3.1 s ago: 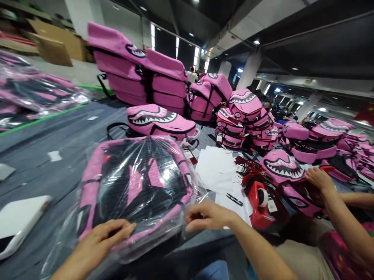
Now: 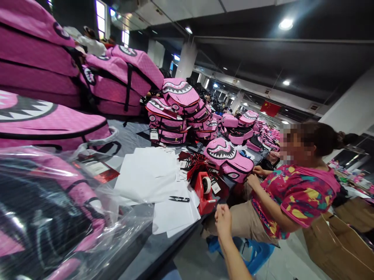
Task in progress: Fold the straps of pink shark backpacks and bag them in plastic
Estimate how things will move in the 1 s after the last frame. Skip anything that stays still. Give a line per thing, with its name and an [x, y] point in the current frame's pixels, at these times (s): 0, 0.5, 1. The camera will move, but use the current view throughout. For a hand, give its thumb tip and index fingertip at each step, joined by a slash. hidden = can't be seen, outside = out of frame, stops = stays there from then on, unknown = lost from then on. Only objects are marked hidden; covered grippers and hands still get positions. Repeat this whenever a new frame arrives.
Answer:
right hand: [217, 200]/[217, 209] outside outside

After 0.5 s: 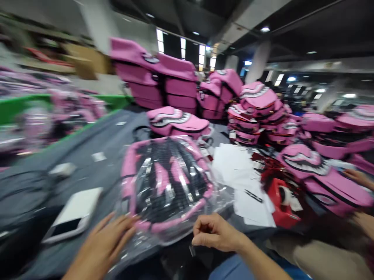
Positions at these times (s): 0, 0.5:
left hand: [140, 233]/[143, 222] [132, 230]/[137, 231]
right hand: [186, 249]/[196, 244] [155, 223]/[158, 203]

